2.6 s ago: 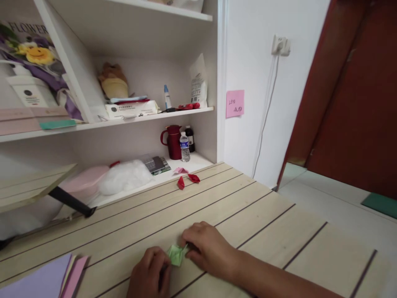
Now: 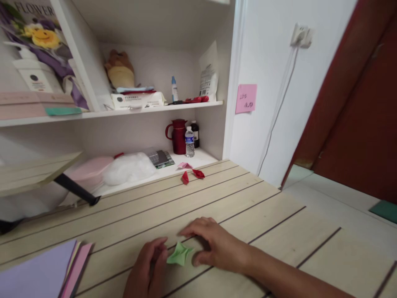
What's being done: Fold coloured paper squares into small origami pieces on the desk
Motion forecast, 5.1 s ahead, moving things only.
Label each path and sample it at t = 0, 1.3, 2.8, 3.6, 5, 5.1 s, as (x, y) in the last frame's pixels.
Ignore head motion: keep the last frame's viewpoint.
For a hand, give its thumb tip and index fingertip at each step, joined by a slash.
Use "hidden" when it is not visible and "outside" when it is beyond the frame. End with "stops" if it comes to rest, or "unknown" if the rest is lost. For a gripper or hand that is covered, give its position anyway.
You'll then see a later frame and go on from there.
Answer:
green origami piece: (180, 254) (180, 253) (180, 257) (183, 267) (178, 265) (178, 263)
right hand: (193, 271)/(181, 237) (189, 251)/(185, 243) (181, 253)/(184, 258) (187, 264)/(192, 261) (184, 261)/(187, 269) (185, 256)/(188, 263)

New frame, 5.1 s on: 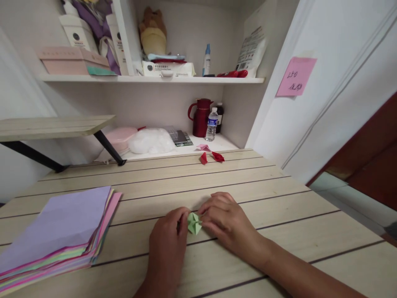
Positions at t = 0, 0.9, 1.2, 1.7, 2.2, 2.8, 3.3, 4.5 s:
left hand: (184, 214)/(190, 214) (186, 229)/(193, 227) (188, 230)/(195, 227) (188, 227)/(195, 229) (188, 227)/(194, 230) (188, 226)/(193, 229) (188, 226)/(193, 230) (185, 223)/(189, 229)
right hand: (202, 220)/(205, 226) (207, 223)/(202, 213) (205, 223)/(200, 216) (204, 223)/(195, 217) (203, 226)/(198, 216) (206, 220)/(200, 216) (205, 225)/(203, 222) (199, 225)/(206, 227)

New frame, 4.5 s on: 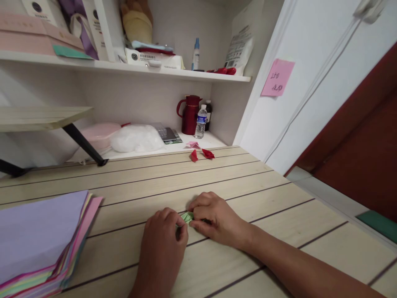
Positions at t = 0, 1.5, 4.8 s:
green origami piece: (187, 218) (195, 231) (172, 178)
left hand: (177, 225)/(181, 231) (185, 251)/(186, 234) (157, 201)/(160, 208)
right hand: (191, 225)/(199, 227) (208, 231)/(200, 224) (182, 177)/(179, 180)

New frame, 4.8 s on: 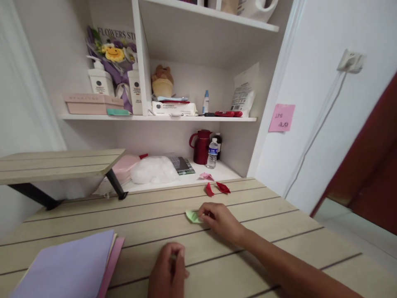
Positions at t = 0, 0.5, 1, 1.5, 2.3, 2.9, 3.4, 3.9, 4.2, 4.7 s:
green origami piece: (193, 217) (208, 261) (207, 259) (208, 263) (209, 262) (208, 261) (208, 263) (207, 262) (209, 264) (209, 266)
left hand: (182, 247)/(183, 254) (198, 252)/(189, 248) (197, 261)/(196, 262) (194, 260)/(192, 280) (199, 256)/(192, 278) (193, 263)/(197, 244) (195, 267)/(207, 259) (196, 271)/(207, 260) (198, 271)/(206, 262) (199, 275)/(209, 258)
right hand: (203, 216)/(200, 220) (225, 269)/(216, 247) (224, 266)/(216, 255) (223, 268)/(219, 276) (223, 264)/(215, 264) (228, 265)/(215, 251) (226, 264)/(218, 264) (224, 266)/(214, 261) (220, 265)/(209, 255) (222, 266)/(211, 261)

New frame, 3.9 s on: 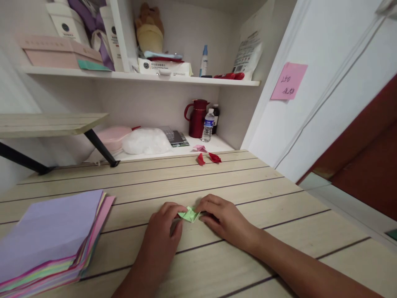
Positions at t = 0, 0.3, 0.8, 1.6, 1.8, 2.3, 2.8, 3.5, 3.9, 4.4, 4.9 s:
green origami piece: (189, 215) (191, 216) (190, 218) (191, 220) (191, 221) (189, 219) (195, 216) (197, 216) (196, 216) (195, 214) (192, 217)
left hand: (178, 222)/(189, 214) (180, 222)/(188, 215) (181, 224)/(191, 212) (181, 228)/(191, 218) (179, 227)/(188, 219) (180, 226)/(183, 220) (180, 226)/(187, 222) (184, 226)/(190, 224) (185, 227)/(192, 226) (185, 226)/(194, 220) (184, 216)/(185, 207)
right hand: (204, 218)/(195, 214) (201, 217)/(191, 210) (202, 218)/(193, 214) (201, 224)/(192, 216) (201, 223)/(192, 218) (203, 219)/(197, 217) (205, 221)/(200, 216) (206, 220)/(199, 214) (205, 220)/(198, 215) (204, 220)/(201, 219) (203, 219)/(201, 222)

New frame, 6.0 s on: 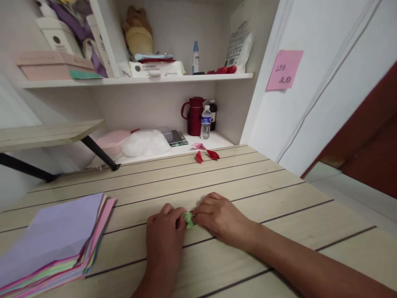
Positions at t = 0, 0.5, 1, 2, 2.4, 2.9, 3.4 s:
left hand: (179, 217)/(189, 218) (176, 220)/(182, 205) (180, 227)/(184, 222) (186, 221)/(184, 222) (184, 218)/(184, 218) (178, 223)/(183, 209) (180, 227)/(179, 202)
right hand: (198, 220)/(196, 226) (200, 215)/(194, 217) (199, 222)/(197, 215) (196, 216)/(198, 218) (196, 220)/(198, 221) (201, 218)/(195, 206) (203, 215)/(193, 204)

